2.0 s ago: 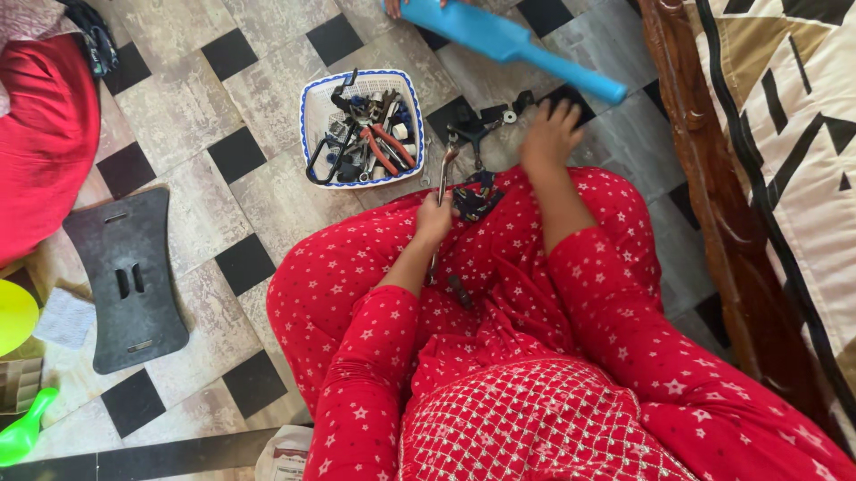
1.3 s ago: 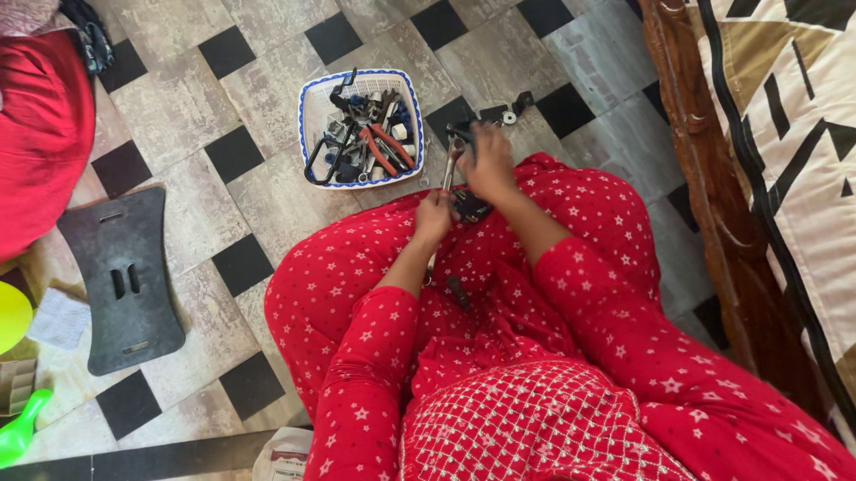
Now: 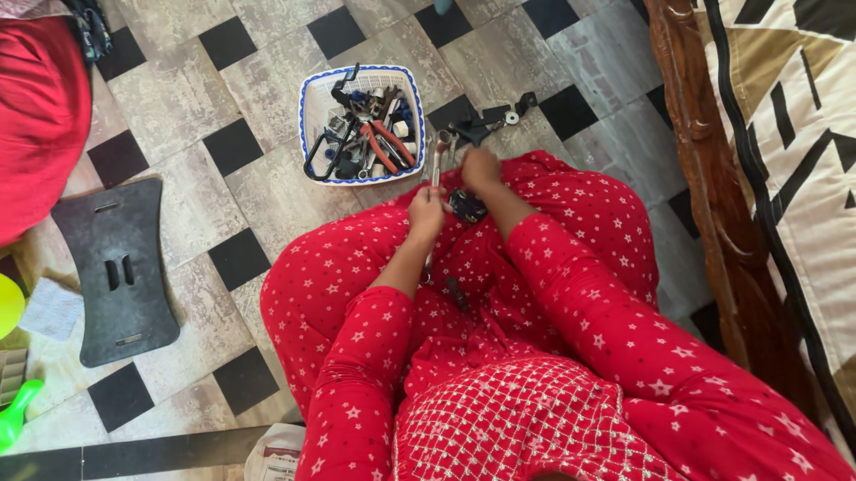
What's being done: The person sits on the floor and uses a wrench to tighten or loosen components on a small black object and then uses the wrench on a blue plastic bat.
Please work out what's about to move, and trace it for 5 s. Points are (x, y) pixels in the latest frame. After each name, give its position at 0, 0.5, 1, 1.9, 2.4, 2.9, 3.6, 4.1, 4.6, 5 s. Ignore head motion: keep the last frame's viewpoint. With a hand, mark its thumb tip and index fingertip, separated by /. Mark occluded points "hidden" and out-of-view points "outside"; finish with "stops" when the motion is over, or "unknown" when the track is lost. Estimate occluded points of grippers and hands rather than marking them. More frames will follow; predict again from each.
long silver ring wrench: (433, 207) (432, 209) (427, 211) (429, 214) (441, 238) (445, 240) stops
dark patterned cloth rag: (467, 206) (467, 206) (467, 206) (481, 180) (490, 172) (470, 185) (480, 176) (496, 194) (515, 129) (527, 122)
left hand: (433, 188)/(442, 192) (431, 189)/(441, 192) (424, 192)/(432, 191) (431, 196)/(435, 193) (440, 225)/(449, 221) (447, 226)/(456, 223) stops
right hand: (468, 157)/(469, 157) (539, 113)/(518, 122) (502, 119)/(498, 119) (494, 160)/(491, 151) (515, 163)/(506, 158) (466, 182)/(469, 172) (487, 169)/(482, 156) (505, 185)/(508, 180) (536, 113)/(532, 107) (538, 110)/(538, 94)

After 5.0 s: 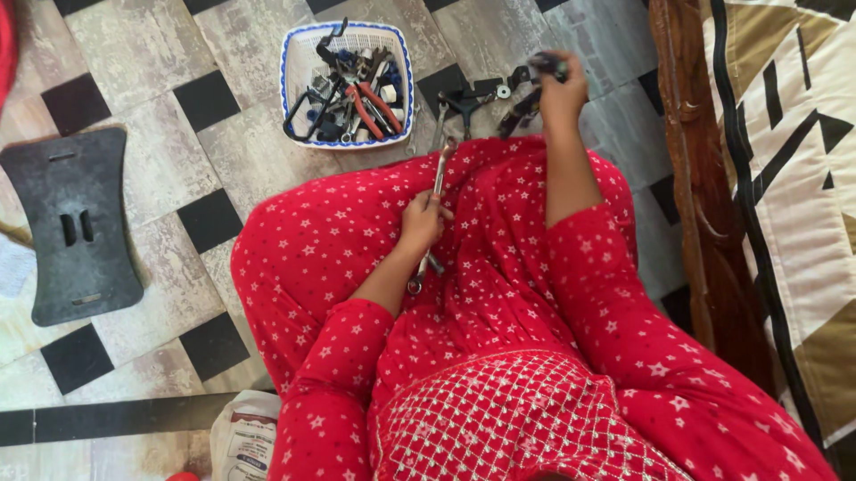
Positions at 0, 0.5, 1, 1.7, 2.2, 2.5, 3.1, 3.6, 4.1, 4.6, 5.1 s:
long silver ring wrench: (432, 215) (428, 218) (432, 219) (429, 219) (442, 212) (471, 204) (442, 208) (422, 161) (475, 182) (467, 167) (465, 172)
dark patterned cloth rag: (532, 94) (474, 167) (457, 164) (452, 171) (433, 179) (455, 170) (434, 216) (491, 171) (519, 152) (544, 110) (536, 99)
left hand: (435, 195)/(442, 193) (433, 198)/(440, 194) (436, 199)/(442, 196) (432, 200)/(437, 200) (440, 194)/(452, 201) (436, 187)/(440, 202) (395, 155)/(390, 146) (331, 143)/(329, 135) (459, 200)/(447, 216) (448, 189)/(436, 208) (447, 195)/(434, 212)
right hand: (541, 78)/(543, 60) (487, 135)/(488, 126) (454, 149)/(460, 140) (452, 159)/(450, 150) (438, 155)/(428, 162) (454, 137)/(457, 150) (423, 200)/(419, 203) (480, 143)/(483, 143) (540, 90)/(527, 104) (576, 86)/(555, 91) (539, 86)/(551, 76)

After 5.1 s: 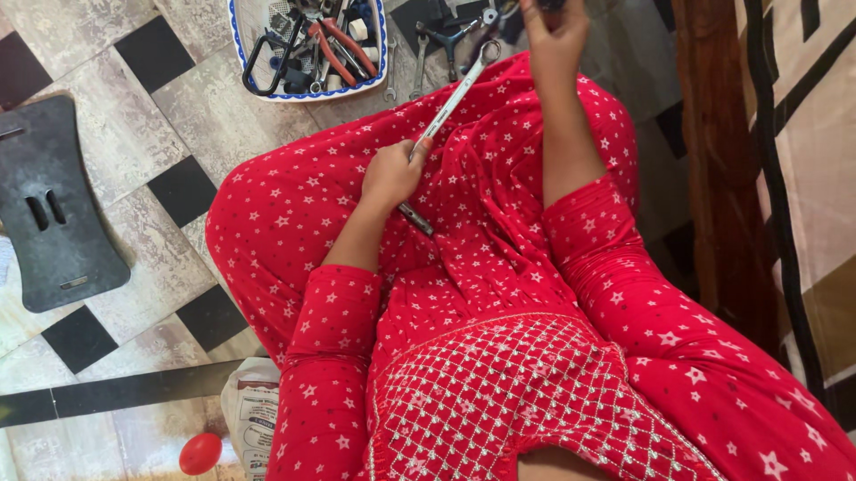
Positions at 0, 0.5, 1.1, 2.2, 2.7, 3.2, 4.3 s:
dark patterned cloth rag: (522, 16) (530, 34) (535, 32) (490, 77) (490, 63) (498, 67) (480, 68)
right hand: outside (558, 0)/outside outside (497, 46)/(478, 45) (490, 32)/(493, 15) (487, 30)/(496, 24) (485, 38)/(489, 22)

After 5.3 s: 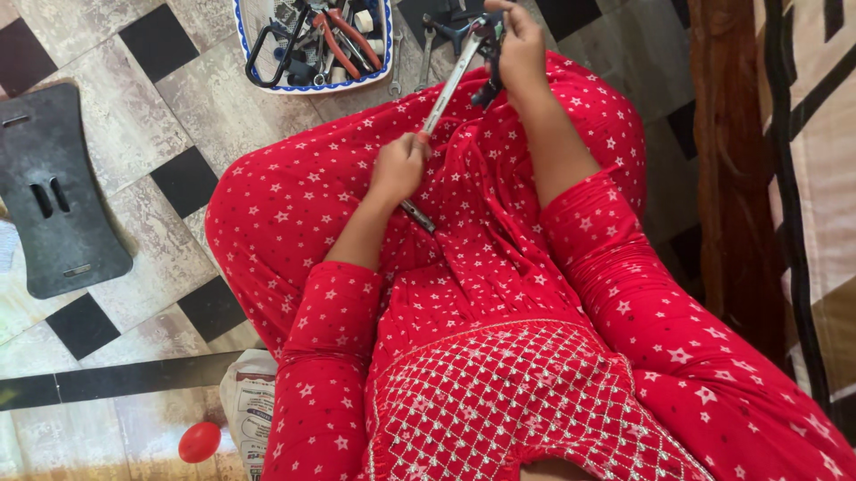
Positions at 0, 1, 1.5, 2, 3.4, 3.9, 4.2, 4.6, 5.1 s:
long silver ring wrench: (441, 102) (462, 109) (453, 101) (456, 101) (452, 96) (462, 98) (459, 93) (431, 91) (442, 113)
dark patterned cloth rag: (490, 60) (547, 25) (491, 57) (504, 72) (501, 47) (500, 58) (502, 36) (659, 8) (458, 94)
left hand: (423, 131)/(423, 153) (429, 137)/(429, 138) (423, 134)/(425, 135) (425, 138)/(428, 150) (426, 131)/(429, 138) (434, 138)/(439, 152) (442, 130)/(453, 146) (423, 128)/(433, 137) (438, 136)/(448, 144)
right hand: (504, 23)/(488, 9) outside (507, 35)/(505, 19) (505, 37)/(500, 39) (496, 22)/(493, 7) (501, 7)/(491, 23) (522, 0)/(496, 10) outside (469, 53)/(455, 66)

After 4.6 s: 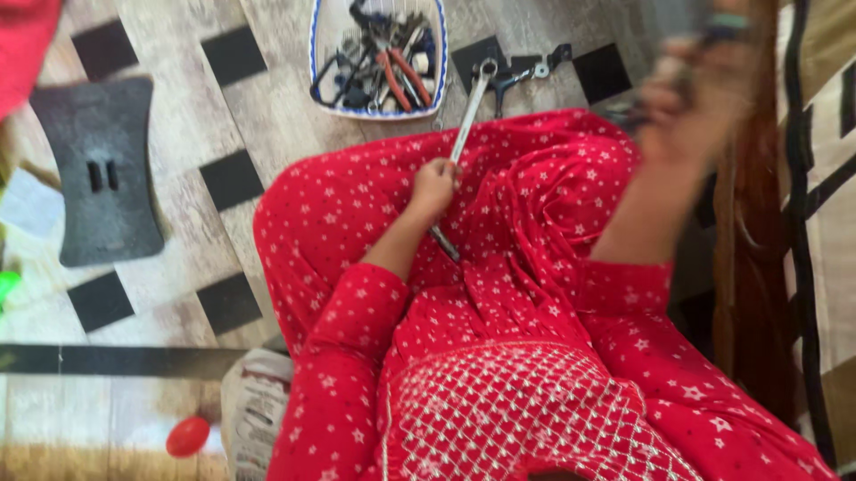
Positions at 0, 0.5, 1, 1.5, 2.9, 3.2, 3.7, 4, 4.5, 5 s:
long silver ring wrench: (464, 131) (472, 151) (481, 180) (477, 221) (495, 140) (491, 142) (485, 125) (482, 119) (485, 125) (492, 126)
dark patterned cloth rag: (675, 83) (489, 135) (473, 152) (449, 184) (533, 104) (520, 95) (517, 90) (513, 80) (510, 93) (511, 96)
left hand: (452, 162)/(460, 171) (466, 170)/(473, 179) (435, 129)/(438, 138) (433, 131)/(442, 145) (468, 168)/(460, 199) (476, 175)/(483, 193) (470, 163)/(477, 178) (465, 162)/(474, 177) (468, 160)/(478, 175) (471, 164)/(487, 183)
right hand: (713, 52)/(715, 25) (504, 102)/(489, 112) (469, 113)/(466, 151) (435, 193)/(433, 195) (559, 70)/(536, 86) (535, 62)/(524, 66) (525, 55)/(514, 60) (504, 60)/(502, 76) (523, 58)/(501, 76) (532, 51)/(507, 63)

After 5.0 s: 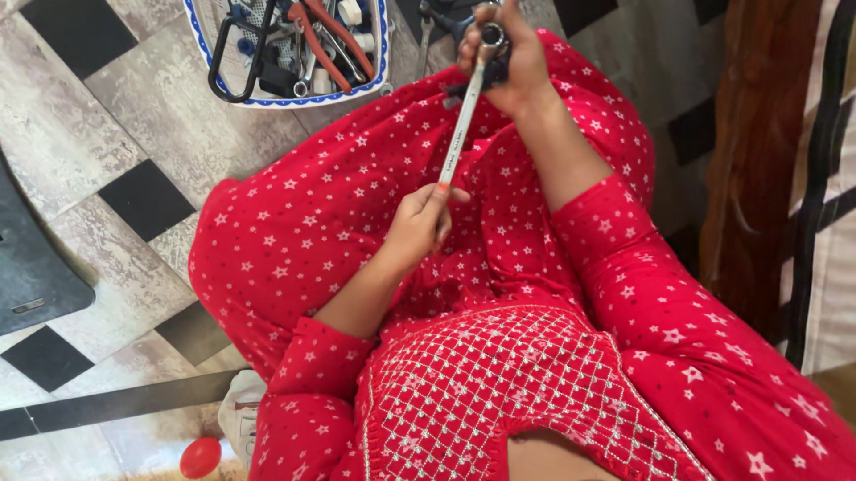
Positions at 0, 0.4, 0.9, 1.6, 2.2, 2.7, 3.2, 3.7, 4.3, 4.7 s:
long silver ring wrench: (463, 123) (482, 153) (474, 145) (443, 151) (445, 194) (419, 207) (353, 150) (450, 143) (427, 127) (417, 129)
dark patterned cloth rag: (487, 67) (489, 81) (500, 83) (463, 81) (437, 190) (400, 190) (469, 110) (518, 110) (443, 123) (428, 87)
left hand: (441, 184)/(463, 200) (452, 198)/(468, 224) (444, 193)/(455, 210) (439, 190)/(439, 196) (379, 155)/(388, 142) (374, 159)/(389, 154) (197, 175)/(212, 154) (422, 202)/(420, 186) (369, 150)/(426, 168) (358, 149)/(423, 148)
right hand: outside/(478, 14) (540, 6)/(528, 35) (506, 27)/(500, 24) (478, 35)/(463, 39) (415, 132)/(423, 174) (392, 224)/(379, 202) (434, 124)/(430, 110) (492, 25)/(501, 58) (403, 131)/(388, 92) (413, 95)/(414, 82)

